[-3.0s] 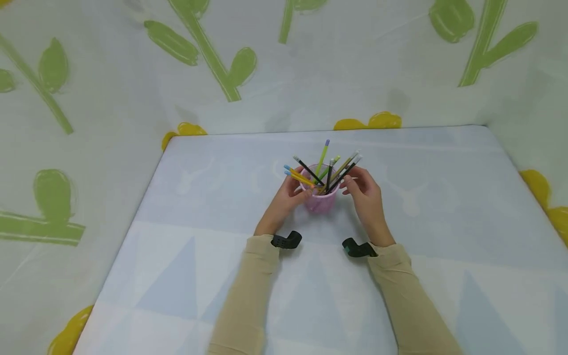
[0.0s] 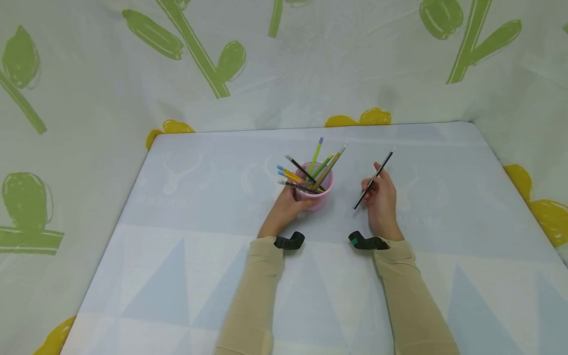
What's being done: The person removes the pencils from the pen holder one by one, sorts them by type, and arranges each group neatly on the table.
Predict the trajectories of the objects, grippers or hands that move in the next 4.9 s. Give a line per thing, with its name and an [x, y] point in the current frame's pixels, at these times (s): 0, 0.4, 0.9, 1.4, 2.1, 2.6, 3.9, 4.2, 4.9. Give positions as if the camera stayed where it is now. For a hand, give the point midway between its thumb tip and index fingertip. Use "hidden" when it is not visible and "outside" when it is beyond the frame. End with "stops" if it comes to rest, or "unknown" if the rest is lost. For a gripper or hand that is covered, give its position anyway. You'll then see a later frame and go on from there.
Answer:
black pencil with silver stripes: [373, 180] [367, 177] [360, 178] [358, 178] stops
right hand: [374, 170] [367, 172] [359, 176] [358, 176] [354, 178] [355, 180] [360, 175] [357, 171] [346, 171]

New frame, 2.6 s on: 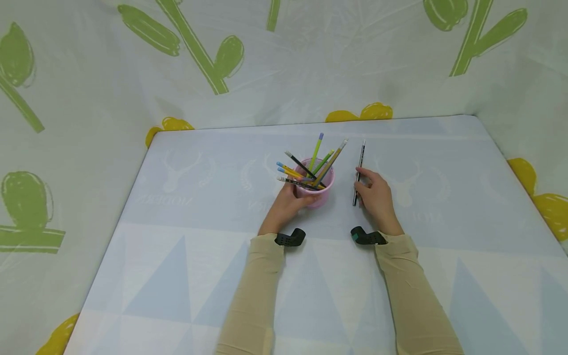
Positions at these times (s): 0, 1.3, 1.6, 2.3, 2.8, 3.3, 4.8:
left hand: [312, 184] [311, 183] [312, 184] [311, 182] [311, 181] [312, 181] [299, 177]
right hand: [356, 176] [361, 171] [358, 167] [347, 167] [334, 171] [326, 173] [319, 177]

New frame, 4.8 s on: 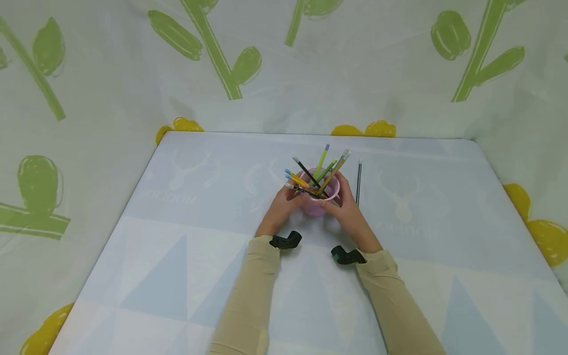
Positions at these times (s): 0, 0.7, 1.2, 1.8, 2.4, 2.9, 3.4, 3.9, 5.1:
yellow pencil with blue cap: [302, 182] [302, 186] [300, 185] [293, 181] [271, 173] [260, 174] [250, 172] [250, 173] [260, 163]
left hand: [305, 184] [300, 184] [298, 182] [290, 177] [261, 163] [253, 161] [248, 163] [249, 167] [253, 182]

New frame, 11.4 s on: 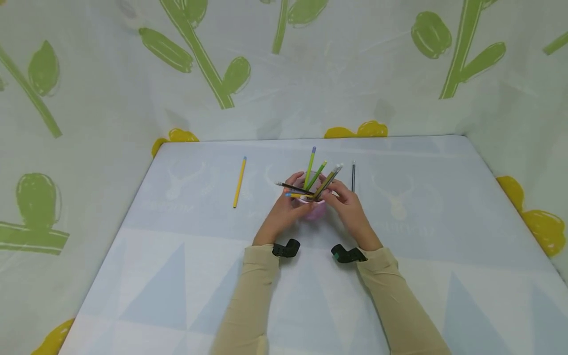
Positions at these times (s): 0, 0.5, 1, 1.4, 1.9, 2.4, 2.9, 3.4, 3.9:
teal striped pencil: [328, 182] [341, 179] [356, 178] [372, 173] [387, 174] [377, 183] [373, 186] [366, 187] [363, 187]
right hand: [320, 191] [332, 182] [352, 175] [372, 170] [384, 168] [373, 177] [371, 184] [367, 187] [365, 188]

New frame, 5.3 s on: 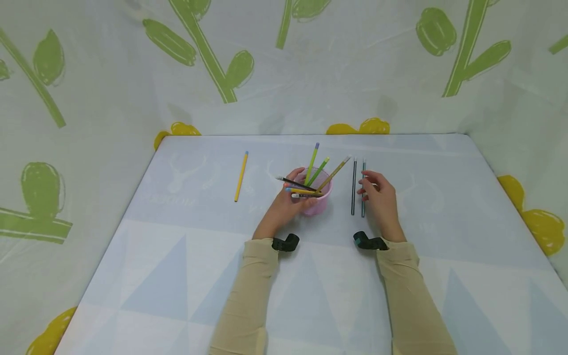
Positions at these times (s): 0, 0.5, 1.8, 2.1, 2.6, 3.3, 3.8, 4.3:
yellow pencil with blue cap: [304, 191] [304, 191] [304, 191] [304, 191] [304, 191] [296, 185] [286, 179] [266, 174]
left hand: [309, 185] [309, 185] [309, 185] [309, 184] [306, 181] [298, 183] [283, 166] [261, 162]
right hand: [362, 176] [348, 175] [320, 182] stops

